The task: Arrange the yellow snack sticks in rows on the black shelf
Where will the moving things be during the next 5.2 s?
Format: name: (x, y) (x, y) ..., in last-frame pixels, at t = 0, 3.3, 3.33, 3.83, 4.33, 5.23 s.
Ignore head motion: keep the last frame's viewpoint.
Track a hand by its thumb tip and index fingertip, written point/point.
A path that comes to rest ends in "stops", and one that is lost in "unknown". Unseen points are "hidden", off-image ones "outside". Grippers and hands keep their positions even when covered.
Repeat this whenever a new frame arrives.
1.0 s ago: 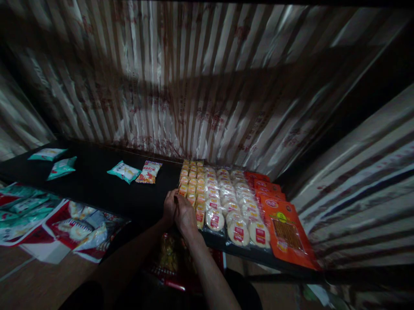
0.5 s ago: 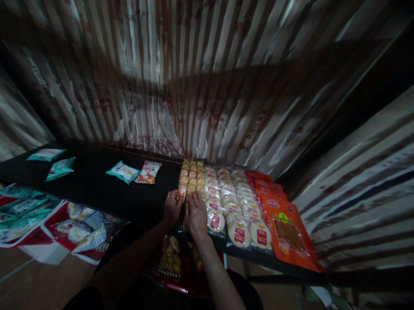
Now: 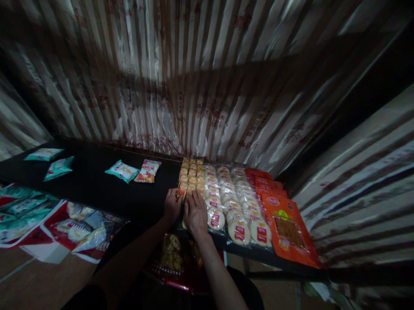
left hand: (180, 195)/(180, 193) (177, 259)/(182, 257) (178, 259)/(182, 258) (182, 269)/(188, 267) (180, 273)/(187, 274) (177, 268)/(180, 276)
right hand: (188, 203)/(188, 194) (183, 256)/(181, 253) (183, 256)/(181, 253) (187, 256)/(187, 261) (188, 259)/(189, 260) (187, 259)/(187, 252)

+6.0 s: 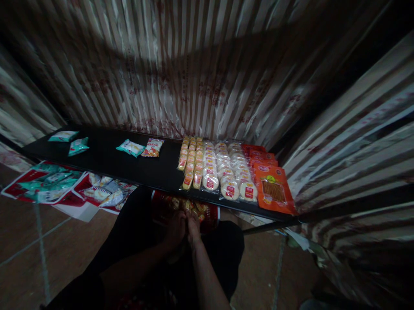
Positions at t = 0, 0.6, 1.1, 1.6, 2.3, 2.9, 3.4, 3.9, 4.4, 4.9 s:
yellow snack stick packet: (185, 210) (184, 210) (179, 210) (170, 213) (169, 185) (176, 170) (180, 170) stops
left hand: (184, 216)/(188, 219) (179, 214)/(183, 214) (177, 215)/(177, 209) (168, 215)/(167, 211) (167, 190)/(167, 185) (174, 177)/(174, 171) (179, 175)/(178, 170) stops
right hand: (186, 209)/(186, 211) (188, 208)/(188, 211) (182, 211)/(180, 215) (174, 215)/(171, 219) (175, 194)/(171, 188) (175, 179)/(171, 177) (178, 178)/(174, 173) (183, 177)/(180, 170) (189, 182)/(188, 172) (187, 180)/(193, 170)

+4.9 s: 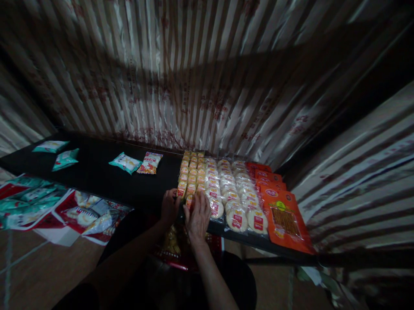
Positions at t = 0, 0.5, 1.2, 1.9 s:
right hand: (187, 206)/(194, 194) (186, 213)/(192, 199) (188, 206)/(193, 199) (195, 210)/(199, 201)

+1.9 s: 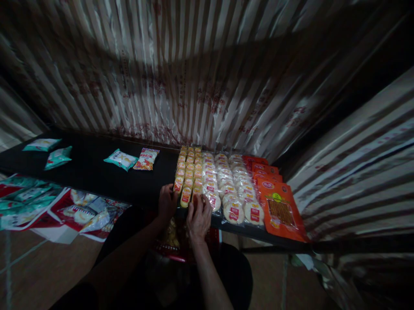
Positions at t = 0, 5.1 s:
left hand: (174, 192)/(174, 187) (185, 243)/(185, 235)
right hand: (193, 204)/(197, 195) (193, 238)/(190, 233)

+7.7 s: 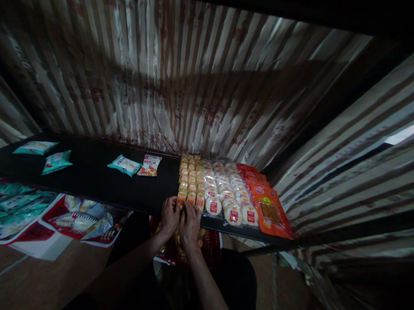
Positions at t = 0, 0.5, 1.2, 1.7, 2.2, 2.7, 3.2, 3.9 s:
left hand: (177, 204)/(178, 200) (177, 202)/(178, 200) (180, 203)/(180, 197) (181, 204)/(182, 199) (182, 204)/(182, 200) (177, 200)/(178, 194) (183, 193)/(180, 184) (182, 183)/(181, 177)
right hand: (186, 212)/(184, 202) (188, 213)/(185, 203) (189, 209)/(194, 197) (190, 209)/(195, 197) (189, 209)/(194, 198) (186, 207)/(192, 196) (188, 204)/(192, 191) (187, 203)/(193, 191)

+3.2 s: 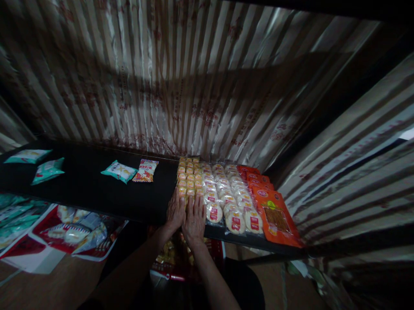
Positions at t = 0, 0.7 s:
left hand: (181, 199)/(178, 190) (179, 189)/(179, 182)

